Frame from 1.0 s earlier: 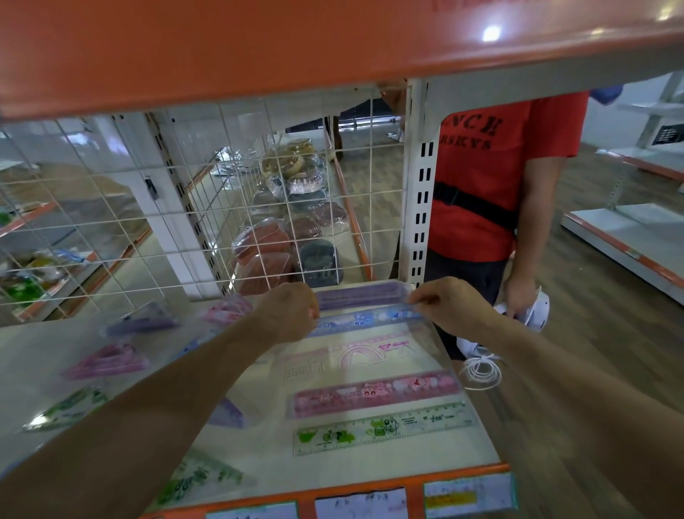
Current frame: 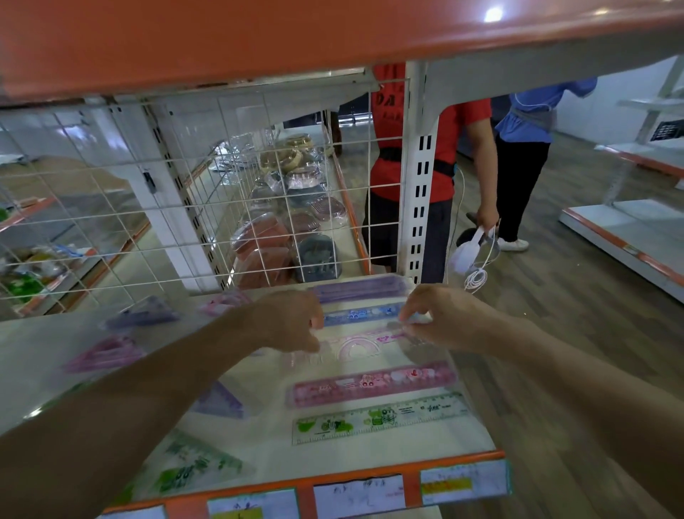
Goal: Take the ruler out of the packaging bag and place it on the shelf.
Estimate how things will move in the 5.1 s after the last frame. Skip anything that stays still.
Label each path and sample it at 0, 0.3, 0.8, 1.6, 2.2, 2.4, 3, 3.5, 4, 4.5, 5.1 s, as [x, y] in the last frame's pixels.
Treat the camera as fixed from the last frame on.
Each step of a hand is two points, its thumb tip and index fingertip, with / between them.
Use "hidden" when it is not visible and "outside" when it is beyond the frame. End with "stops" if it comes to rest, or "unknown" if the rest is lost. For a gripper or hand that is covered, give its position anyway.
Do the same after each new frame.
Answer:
purple ruler stack: [358, 289] [358, 289] [358, 289] [358, 289] [358, 289] [358, 289] [367, 291] [378, 295] [372, 292] [374, 293] [393, 288]
left hand: [322, 342]/[325, 320] [328, 356]/[339, 328] [330, 359]/[348, 332] [317, 308]/[323, 297] [319, 321]/[321, 317] [316, 324]/[319, 318] [334, 295]/[339, 296] [355, 299]/[351, 291] [338, 302]/[339, 284] [353, 299]/[347, 281] [367, 291]/[368, 282]
right hand: [408, 324]/[400, 323] [418, 330]/[411, 343] [409, 343]/[405, 344] [393, 307]/[383, 309] [395, 315]/[383, 314] [394, 317]/[385, 319] [393, 281]/[393, 286] [403, 292]/[402, 286] [404, 287]/[401, 282] [398, 291]/[395, 288] [423, 288]/[419, 284]

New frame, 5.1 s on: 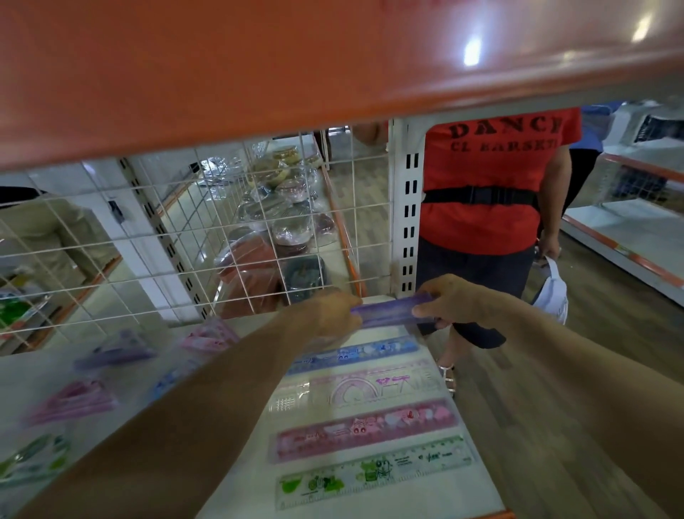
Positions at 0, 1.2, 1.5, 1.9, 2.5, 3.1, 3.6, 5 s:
purple ruler stack: [385, 312] [360, 316] [361, 315] [359, 318] [355, 318] [352, 321] stops
left hand: [357, 317]/[359, 305] [312, 321]/[323, 304] [320, 319]/[324, 311] [309, 320]/[317, 312] [301, 319]/[304, 311] [299, 327]/[302, 322] [298, 323]/[295, 316] [312, 333]/[311, 322]
right hand: [417, 312]/[413, 307] [404, 308]/[382, 301] [401, 312]/[382, 301] [406, 308]/[385, 300] [401, 307]/[386, 298] [395, 313]/[386, 302] [392, 310]/[383, 299] [386, 316]/[377, 311]

